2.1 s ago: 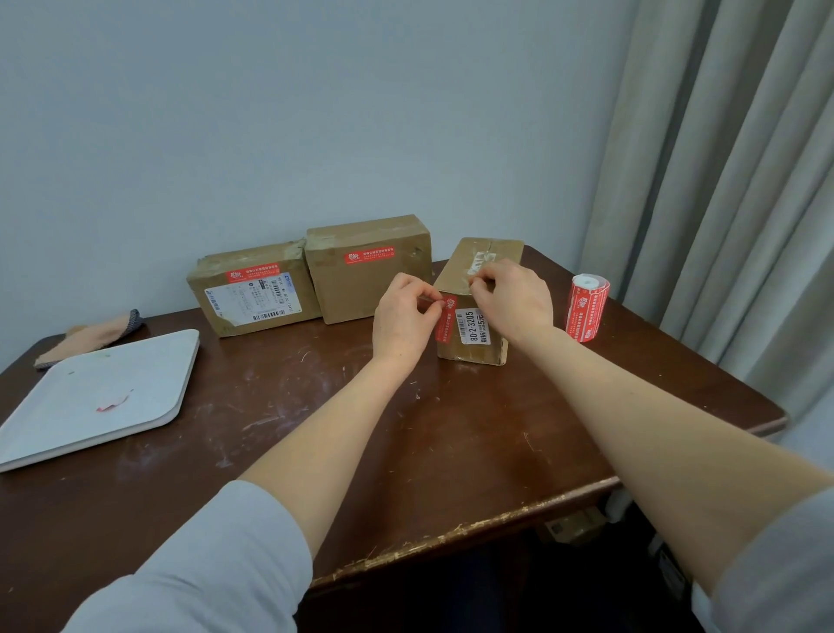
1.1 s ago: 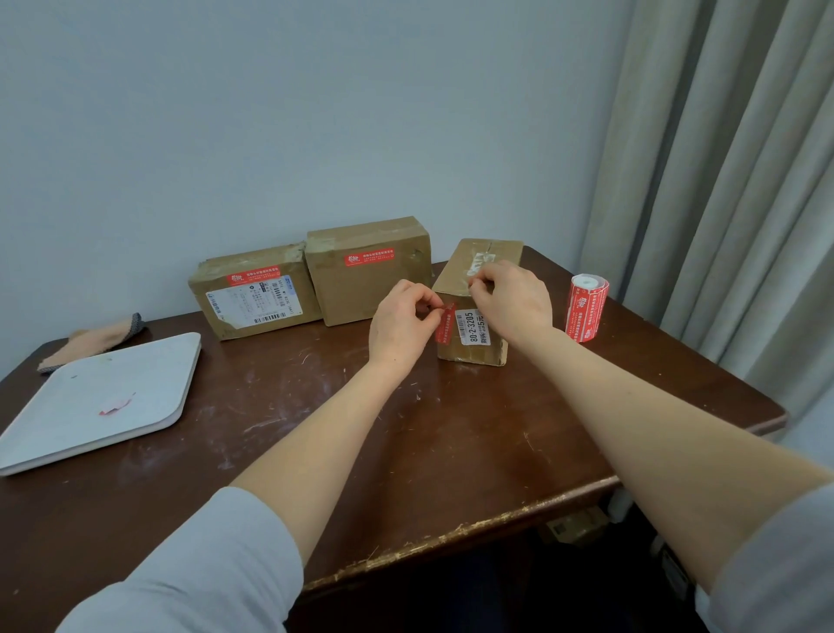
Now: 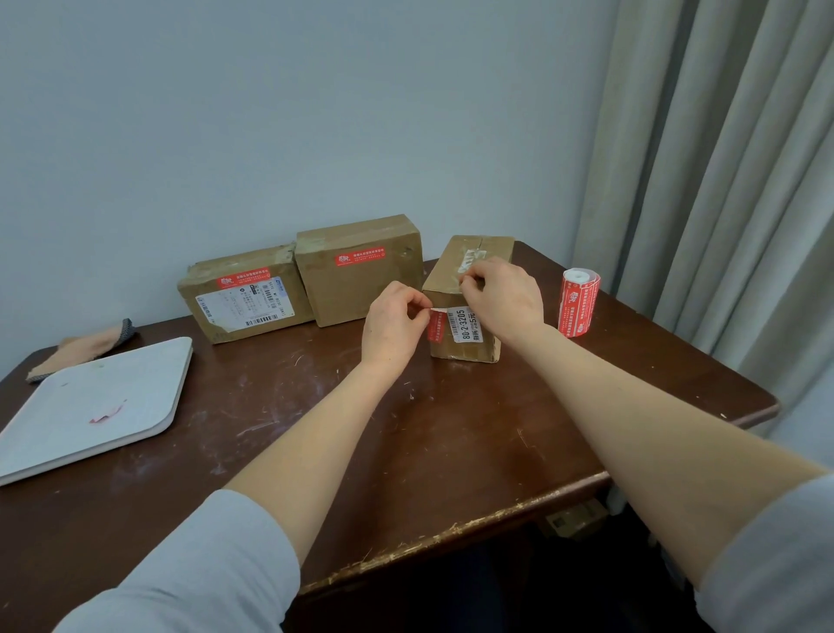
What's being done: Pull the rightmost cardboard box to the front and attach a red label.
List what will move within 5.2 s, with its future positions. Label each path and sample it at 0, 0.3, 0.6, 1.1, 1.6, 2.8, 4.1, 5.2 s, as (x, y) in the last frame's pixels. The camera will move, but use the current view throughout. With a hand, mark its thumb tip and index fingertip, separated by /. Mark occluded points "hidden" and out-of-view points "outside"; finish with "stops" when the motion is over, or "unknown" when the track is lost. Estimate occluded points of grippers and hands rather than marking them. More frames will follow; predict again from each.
red label sticker: (437, 324) (437, 324) (438, 326) (436, 322) (436, 324) (434, 329) (437, 327) (465, 234)
left hand: (428, 307)/(430, 308) (429, 311)/(430, 312) (429, 312)/(431, 312) (432, 313)/(425, 300) (430, 315)/(430, 316) (431, 326)/(429, 325) (428, 320)/(429, 318) (462, 240)/(459, 247)
right hand: (470, 271)/(467, 283) (470, 269)/(469, 284) (470, 270)/(470, 284) (470, 270)/(469, 283) (470, 269)/(468, 282) (471, 269)/(469, 285) (469, 269)/(469, 284) (484, 239)/(489, 249)

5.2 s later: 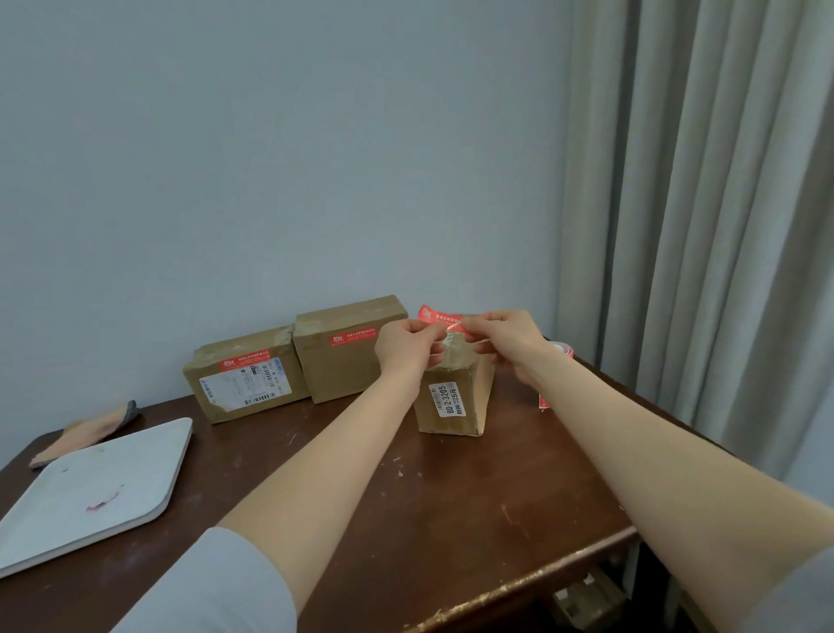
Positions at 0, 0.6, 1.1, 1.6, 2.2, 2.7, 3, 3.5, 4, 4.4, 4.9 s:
narrow cardboard box with barcode sticker: (456, 382) (460, 384) (413, 399) stops
red label sticker: (443, 318) (470, 312) (432, 335) (410, 336) (409, 359) stops
left hand: (441, 323)/(439, 330) (462, 378)/(461, 353) (408, 354)/(386, 328) (389, 336)/(389, 336) (390, 352)/(378, 342) (388, 356)/(384, 348) (388, 358)/(379, 342) (403, 364)/(408, 348) (418, 384)/(396, 356) (411, 388)/(385, 363) (410, 389)/(409, 353)
right hand: (460, 323)/(465, 331) (485, 312)/(491, 324) (450, 328)/(454, 336) (430, 331)/(439, 342) (441, 352)/(444, 358) (440, 349)/(445, 353) (440, 351)/(451, 350) (427, 344)/(416, 341) (431, 355)/(422, 363) (440, 356)/(447, 375) (422, 360)/(403, 361)

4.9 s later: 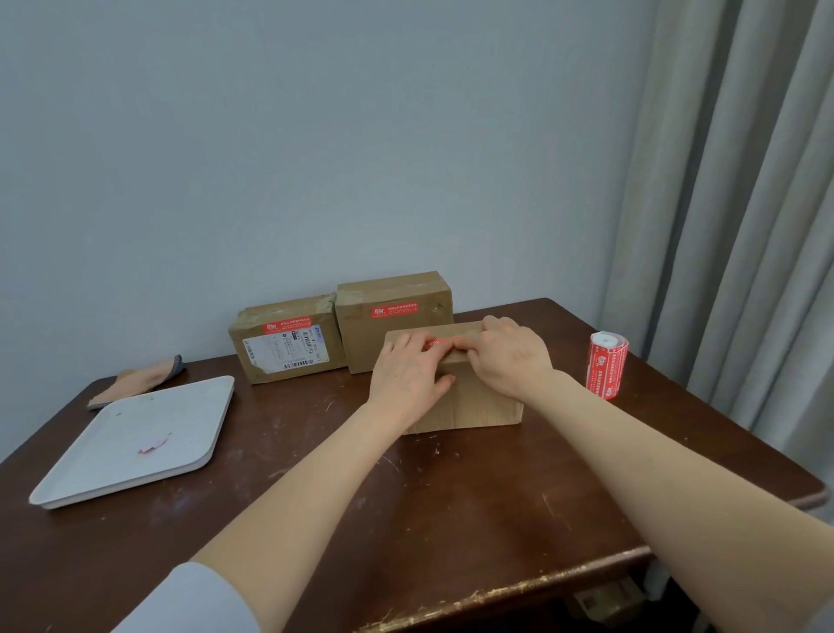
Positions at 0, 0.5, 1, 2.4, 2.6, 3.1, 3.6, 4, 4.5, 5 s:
narrow cardboard box with barcode sticker: (456, 378) (455, 378) (456, 378) (453, 379) (453, 381) (453, 379) (452, 380) (451, 379) (458, 347) (475, 338)
red label sticker: (453, 343) (453, 342) (453, 341) (450, 345) (450, 343) (445, 345) (449, 344) (447, 342) (457, 376) (472, 355)
left hand: (454, 368)/(454, 331) (446, 370)/(438, 335) (462, 375)/(444, 320) (438, 374)/(430, 333) (437, 374)/(422, 336) (450, 374)/(441, 327) (436, 374)/(431, 330) (423, 380)/(396, 328) (403, 319)/(386, 323) (418, 312)/(417, 315)
right hand: (468, 339)/(447, 339) (486, 338)/(477, 348) (465, 336)/(455, 323) (468, 338)/(471, 347) (480, 338)/(488, 354) (448, 341)/(446, 337) (465, 344)/(462, 340) (475, 341)/(503, 319) (511, 311)/(510, 328) (529, 295)/(537, 320)

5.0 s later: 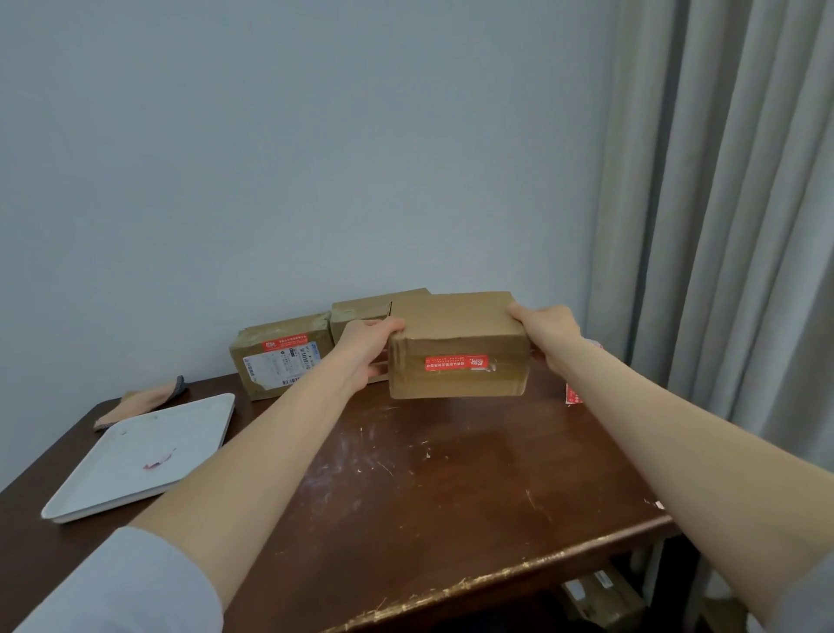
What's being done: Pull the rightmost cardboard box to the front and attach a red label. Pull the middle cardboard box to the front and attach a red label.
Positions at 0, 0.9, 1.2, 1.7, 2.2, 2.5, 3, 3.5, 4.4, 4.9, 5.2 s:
narrow cardboard box with barcode sticker: (459, 346) (489, 350) (510, 336) (498, 309) stops
large taped cardboard box: (374, 320) (374, 320) (374, 320) (374, 320) (386, 327) (388, 331) (427, 371) (429, 376) (426, 365) stops
red label sticker: (457, 363) (490, 320) (511, 309) (498, 288) stops
red label sticker: (385, 325) (385, 325) (385, 325) (385, 325) (387, 323) (388, 325) (424, 355) (425, 343) (422, 332) stops
left hand: (406, 324)/(404, 327) (454, 357)/(440, 334) (475, 345)/(472, 325) (472, 322)/(489, 313) (338, 292)/(334, 279) (350, 316)/(337, 308) (380, 337)/(370, 330) (401, 336)/(382, 322) (396, 331)/(386, 311) (394, 330)/(394, 321) (392, 326)/(395, 324)
right hand: (507, 306)/(516, 328) (481, 333)/(513, 337) (496, 326)/(525, 308) (480, 322)/(505, 295) (428, 298)/(440, 292) (426, 303)/(443, 296) (462, 318)/(474, 316) (456, 313)/(462, 323) (457, 304)/(461, 315) stops

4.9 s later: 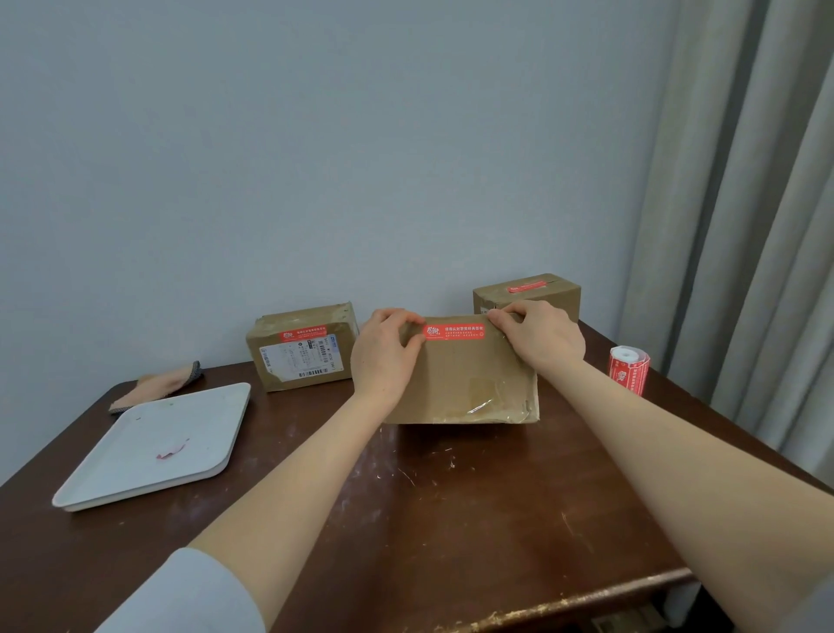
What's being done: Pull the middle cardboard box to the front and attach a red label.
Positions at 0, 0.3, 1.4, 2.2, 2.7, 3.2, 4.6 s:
left hand: (422, 328)/(422, 319) (420, 324)/(423, 322) (421, 320)/(416, 324) (423, 322)/(422, 328) (426, 326)/(422, 322) (434, 326)/(429, 330) (441, 331)/(433, 331)

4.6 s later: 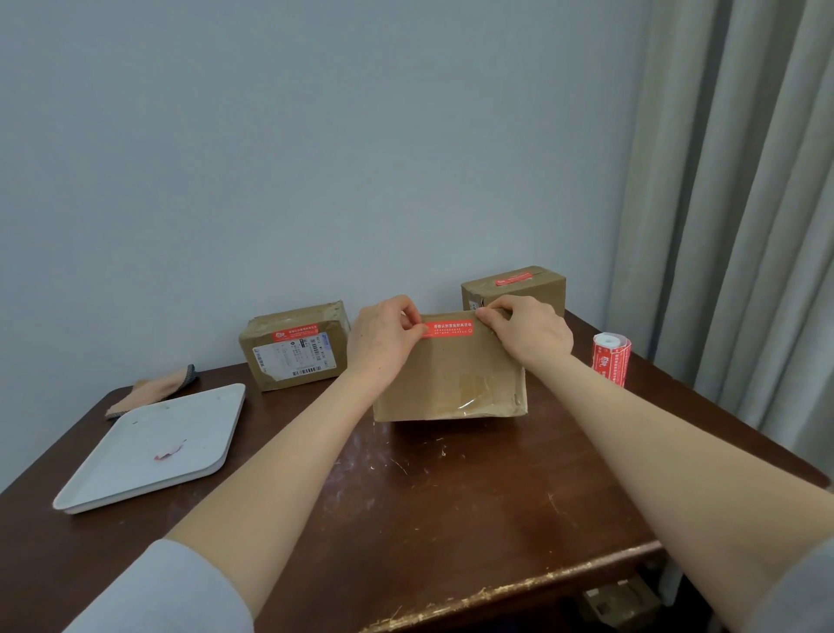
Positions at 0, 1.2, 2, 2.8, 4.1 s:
red label sticker: (444, 329) (442, 331) (440, 333) (416, 310) (451, 298)
left hand: (427, 324)/(419, 324) (425, 323)/(422, 332) (423, 325)/(421, 332) (405, 311)/(403, 319) (432, 294)/(431, 296)

